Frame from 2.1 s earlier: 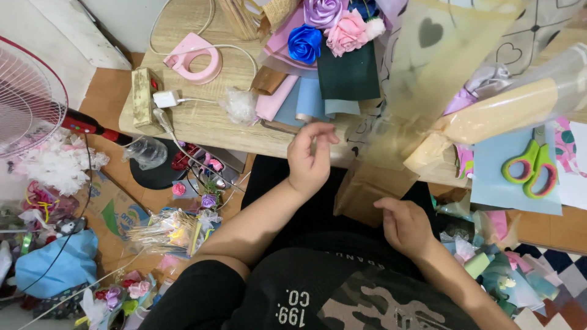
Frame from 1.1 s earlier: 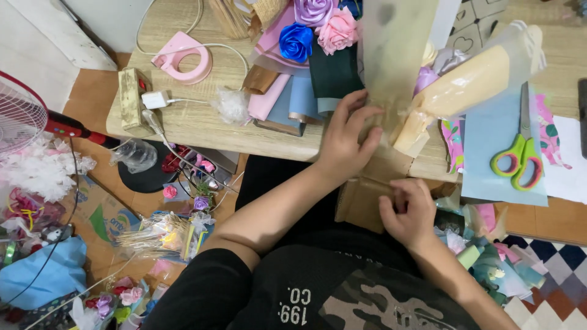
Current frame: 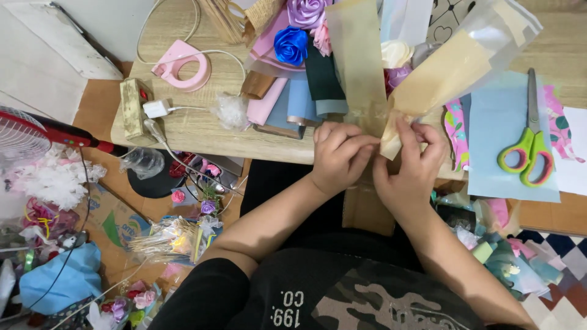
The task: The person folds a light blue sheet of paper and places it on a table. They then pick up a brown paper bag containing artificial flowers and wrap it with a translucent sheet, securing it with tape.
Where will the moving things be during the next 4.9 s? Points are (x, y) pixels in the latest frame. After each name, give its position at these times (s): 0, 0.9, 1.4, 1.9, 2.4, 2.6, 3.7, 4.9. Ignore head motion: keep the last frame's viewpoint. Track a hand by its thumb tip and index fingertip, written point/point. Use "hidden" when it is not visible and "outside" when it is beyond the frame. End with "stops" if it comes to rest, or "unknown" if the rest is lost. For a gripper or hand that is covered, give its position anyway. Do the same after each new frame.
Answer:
wrapped flower bouquet with cardboard base: (383, 119) (381, 119) (379, 116) (378, 116) (377, 114) (377, 113) (417, 123) (424, 117)
clear tape strip: hidden hidden hidden (336, 129) (326, 118) (322, 117) (373, 192) hidden
left hand: (371, 145)/(376, 140) (375, 134)/(372, 138) (346, 139)/(347, 150) (310, 137)/(311, 142) (292, 128)/(293, 131) (285, 128)/(288, 131) (361, 196)/(364, 206) (182, 145)/(194, 136)
right hand: (384, 148)/(399, 118) (381, 150)/(412, 113) (382, 154)/(416, 112) (383, 152)/(416, 108) (390, 153)/(418, 108) (390, 154)/(419, 108) (389, 161)/(409, 120) (425, 160)/(416, 149)

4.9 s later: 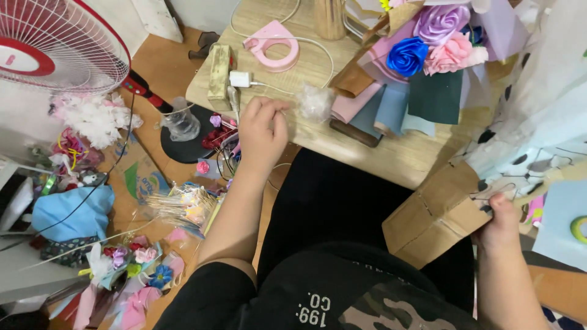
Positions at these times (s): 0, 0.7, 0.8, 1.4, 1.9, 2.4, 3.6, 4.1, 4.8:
wrapped flower bouquet with cardboard base: (504, 156) (507, 157) (507, 158) (509, 159) (510, 159) (510, 156) (476, 144) (470, 142) (465, 146)
left hand: (275, 113)/(289, 108) (315, 106)/(306, 101) (319, 110)/(312, 105) (311, 109)/(309, 104) (318, 111)/(313, 105) (317, 107)/(306, 100) (458, 182)/(438, 123) (446, 171)/(434, 158) (438, 167)/(450, 155)
right hand: (492, 198)/(483, 185) (500, 207)/(491, 183) (503, 207)/(495, 178) (505, 208)/(497, 184) (506, 207)/(495, 184) (501, 207)/(492, 180) (416, 202)/(504, 177) (424, 194)/(491, 173) (424, 198)/(474, 177)

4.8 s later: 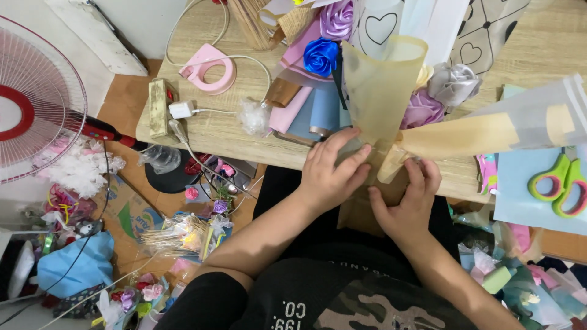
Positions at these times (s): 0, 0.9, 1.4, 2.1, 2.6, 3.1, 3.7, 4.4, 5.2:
wrapped flower bouquet with cardboard base: (390, 133) (413, 136) (422, 152) (405, 166) (404, 136) (407, 127) (406, 130) (400, 132) (400, 132)
left hand: (367, 160)/(369, 148) (372, 187)/(383, 162) (394, 240)/(411, 225) (373, 200)/(369, 185) (387, 166)/(391, 138) (408, 129)/(400, 97) (411, 120)/(415, 118) (395, 124)/(415, 134) (401, 147)/(410, 159)
right hand: (372, 189)/(409, 161) (383, 197)/(451, 149) (399, 212)/(461, 147) (378, 223)/(454, 153) (380, 182)/(447, 136) (373, 185)/(438, 138) (369, 193)/(442, 140) (437, 147)/(440, 146) (432, 141)/(430, 143)

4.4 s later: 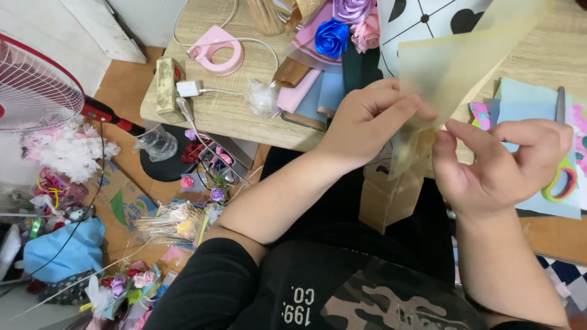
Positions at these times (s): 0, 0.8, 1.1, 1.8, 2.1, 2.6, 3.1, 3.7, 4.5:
wrapped flower bouquet with cardboard base: (417, 110) (417, 110) (418, 112) (416, 110) (417, 111) (410, 111) (408, 112) (401, 109) (389, 114)
left hand: (415, 100)/(432, 111) (423, 119)/(428, 133) (425, 119)/(419, 140) (422, 116)/(423, 138) (414, 99)/(432, 109) (402, 67)/(425, 73) (389, 60)/(410, 55) (402, 187)/(386, 154) (255, 109)/(252, 116)
right hand: (452, 124)/(454, 125) (446, 121)/(443, 123) (446, 121)/(447, 128) (450, 126)/(450, 129) (439, 140)/(442, 139) (424, 150)/(426, 150) (418, 165)/(417, 168) (402, 169)/(404, 176) (389, 171)/(385, 164)

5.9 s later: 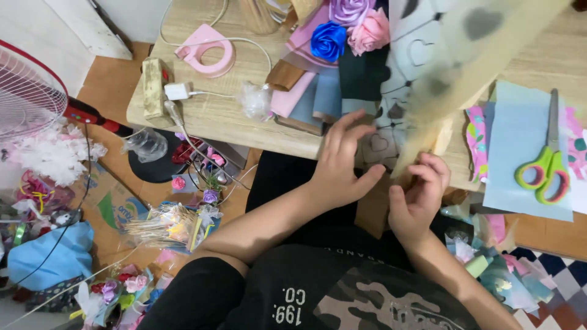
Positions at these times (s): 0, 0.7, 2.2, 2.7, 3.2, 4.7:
wrapped flower bouquet with cardboard base: (413, 115) (467, 131) (455, 135) (472, 134) (475, 124) (460, 100)
left hand: (383, 164)/(373, 127) (409, 236)/(435, 183) (410, 166)/(404, 163) (394, 165)/(390, 170) (369, 130)/(367, 132) (418, 156)/(416, 153)
right hand: (392, 184)/(414, 169) (402, 190)/(479, 164) (455, 206)/(454, 181) (479, 194)/(458, 167) (481, 188)/(462, 162) (406, 154)/(430, 136)

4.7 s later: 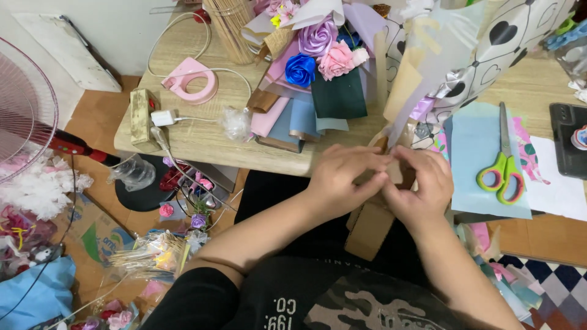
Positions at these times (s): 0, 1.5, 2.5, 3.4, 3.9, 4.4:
wrapped flower bouquet with cardboard base: (417, 119) (403, 120) (406, 113) (396, 110) stops
clear tape strip: hidden (409, 153) (393, 137) (385, 132) (387, 153) (400, 141)
left hand: (385, 170)/(383, 167) (403, 147)/(398, 144) (387, 130)/(389, 129) (381, 125)/(387, 132) (404, 162)/(393, 142) (398, 142)/(395, 130)
right hand: (378, 169)/(397, 152) (431, 169)/(422, 164) (404, 157)/(411, 148) (388, 132)/(393, 134) (390, 139)/(394, 134) (418, 145)/(434, 140)

